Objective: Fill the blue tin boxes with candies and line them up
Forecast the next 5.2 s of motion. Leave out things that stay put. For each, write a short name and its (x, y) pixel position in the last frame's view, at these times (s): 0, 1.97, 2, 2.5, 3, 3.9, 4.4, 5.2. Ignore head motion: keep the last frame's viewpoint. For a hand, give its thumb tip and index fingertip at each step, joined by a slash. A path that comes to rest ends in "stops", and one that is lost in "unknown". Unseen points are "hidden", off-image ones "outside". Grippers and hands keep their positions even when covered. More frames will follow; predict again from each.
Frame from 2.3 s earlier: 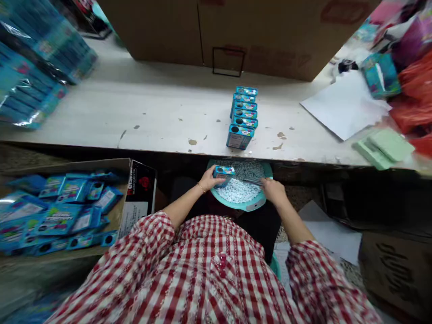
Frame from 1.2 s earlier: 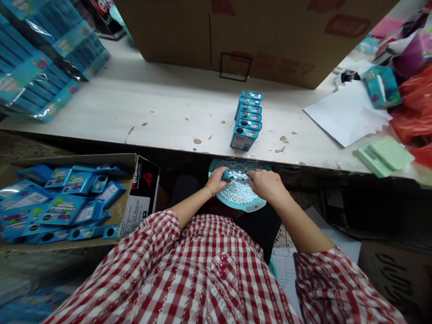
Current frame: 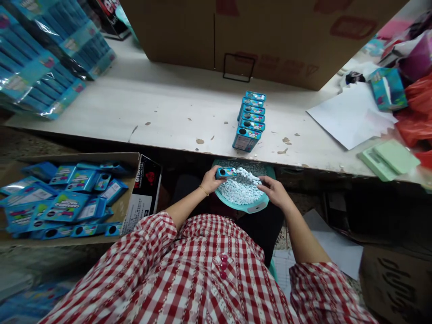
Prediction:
metal scoop: (250, 178) hidden hidden hidden (253, 175) (238, 185) (246, 176) (249, 176)
blue tin box: (225, 173) (253, 130) (251, 135) stops
blue tin box: hidden (104, 170) (104, 170) (113, 166) (98, 157) (208, 188) (220, 172) (233, 174)
left hand: (225, 180)/(223, 170) (248, 140)/(240, 120) (247, 139)/(238, 120) (123, 165)/(116, 161) (84, 155)/(75, 157) (210, 189)/(207, 180) (221, 178)/(218, 168) (231, 180)/(234, 170)

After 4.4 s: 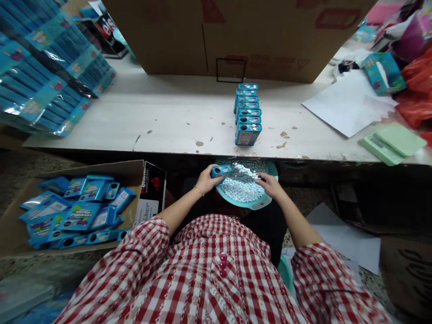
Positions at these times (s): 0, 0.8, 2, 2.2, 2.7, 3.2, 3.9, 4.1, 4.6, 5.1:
metal scoop: (248, 174) (250, 172) (247, 172) (246, 172) (257, 177) (244, 182) (246, 174) (247, 172) (241, 179) (250, 171)
blue tin box: (221, 171) (234, 173) (234, 172) (236, 172) (232, 170) (221, 166) (237, 174) (235, 173) (220, 167) (229, 169)
left hand: (223, 177)/(220, 168) (234, 178)/(236, 169) (232, 177)/(234, 168) (233, 177)/(235, 168) (232, 176)/(230, 167) (223, 172)/(219, 163) (234, 178)/(237, 169) (234, 177)/(236, 168) (222, 173)/(218, 165) (229, 173)/(228, 165)
right hand: (255, 181)/(252, 175) (262, 176)/(261, 172) (258, 177)/(255, 173) (255, 175)/(253, 173) (268, 181)/(266, 177) (244, 182)/(241, 179) (254, 177)/(253, 172) (256, 175)/(257, 173) (239, 183)/(236, 179) (258, 179)/(255, 175)

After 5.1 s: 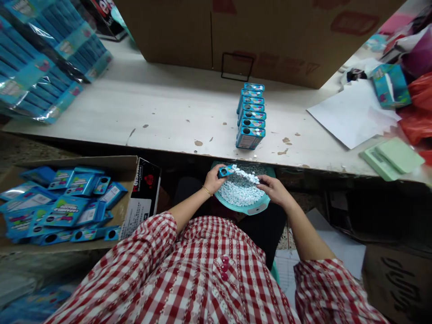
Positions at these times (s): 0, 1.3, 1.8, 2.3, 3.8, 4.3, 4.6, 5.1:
metal scoop: (248, 176) (256, 177) (261, 176) (275, 179) (248, 187) (247, 189) (256, 191) (237, 183)
blue tin box: (227, 171) (233, 174) (236, 172) (250, 146) stops
blue tin box: hidden hidden hidden hidden (75, 201) (176, 188) (185, 213) (185, 212)
left hand: (227, 177)/(226, 168) (235, 182)/(233, 172) (235, 180)/(235, 169) (247, 150)/(241, 138) (93, 199)/(60, 192) (170, 181)/(175, 176) (187, 208)/(191, 201) (185, 219)/(189, 205)
right hand: (256, 186)/(253, 180) (262, 185)/(262, 179) (271, 184)/(269, 176) (281, 193)/(281, 184) (250, 196)/(257, 191) (251, 196)/(253, 191) (264, 197)/(264, 192) (233, 186)/(233, 182)

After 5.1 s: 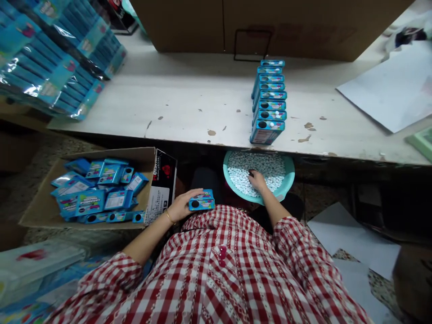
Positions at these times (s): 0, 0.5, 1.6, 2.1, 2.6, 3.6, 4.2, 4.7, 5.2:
metal scoop: (251, 174) (269, 169) (256, 178) (264, 169) (268, 167) (259, 177) (270, 167) (263, 171) (259, 177)
blue tin box: (201, 201) (240, 165) (244, 171) (236, 162) (246, 164) (246, 168) (244, 164) (249, 168) (241, 166)
left hand: (201, 207)/(205, 194) (239, 173)/(240, 162) (248, 172)/(244, 167) (240, 170)/(238, 161) (247, 170)/(246, 160) (249, 171)/(245, 166) (243, 171)/(242, 161) (247, 175)/(250, 164) (246, 169)/(242, 164)
right hand: (248, 177)/(247, 173) (277, 179)/(272, 174) (259, 181)/(258, 178) (271, 179)/(269, 174) (280, 175)/(276, 170) (257, 179)/(257, 175) (278, 177)/(275, 173) (271, 173)/(271, 172) (264, 181)/(263, 178)

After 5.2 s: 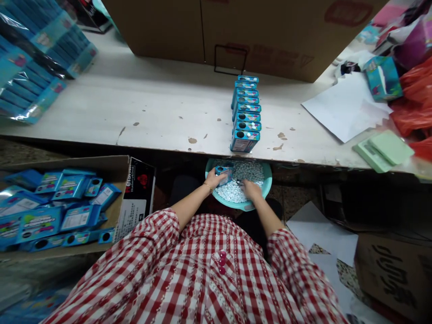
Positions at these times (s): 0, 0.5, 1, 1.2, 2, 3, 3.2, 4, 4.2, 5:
metal scoop: (241, 183) (244, 178) (243, 178) (241, 177) (233, 182) (254, 185) (255, 186) (253, 182) (259, 183) (259, 183)
blue tin box: (223, 173) (218, 167) (231, 176) (232, 175) (221, 169) (229, 176) (228, 176) (247, 152) stops
left hand: (228, 176)/(224, 171) (223, 174)/(219, 166) (229, 181)/(233, 171) (229, 181)/(234, 171) (222, 175)/(220, 166) (221, 182)/(229, 172) (222, 181)/(229, 172) (248, 159)/(242, 146) (245, 156)/(239, 144) (249, 156)/(241, 128)
right hand: (245, 187)/(245, 183) (248, 185)/(247, 181) (251, 184)/(251, 179) (249, 181)/(249, 178) (235, 186)/(234, 183) (264, 194)/(262, 190) (263, 193)/(262, 189) (257, 188)/(257, 182) (255, 167)/(261, 146) (231, 94)/(233, 81)

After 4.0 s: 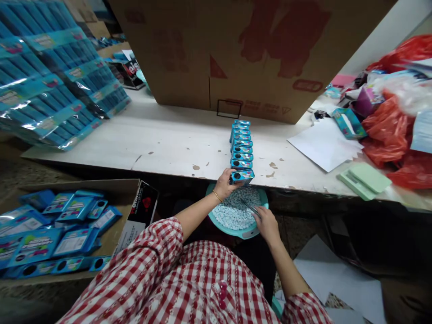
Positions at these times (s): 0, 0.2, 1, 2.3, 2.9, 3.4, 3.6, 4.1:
row of blue tin boxes: (241, 138) (241, 138) (241, 143) (274, 128) stops
blue tin box: (242, 157) (242, 157) (242, 158) (276, 141) stops
blue tin box: (242, 166) (242, 166) (244, 169) (277, 146) stops
blue tin box: (242, 177) (241, 176) (244, 176) (277, 153) stops
left hand: (243, 183)/(238, 172) (240, 181)/(236, 170) (244, 181)/(237, 158) (210, 159)/(199, 143) (113, 225)/(98, 217) (115, 262)/(121, 252) (122, 248)/(123, 241) (116, 209)/(106, 200)
right hand: (254, 212)/(253, 206) (249, 190)/(253, 173) (229, 132)/(231, 123) (298, 140)/(293, 140) (256, 218)/(252, 214) (250, 216)/(252, 212) (249, 215)/(251, 211) (258, 214)/(258, 211)

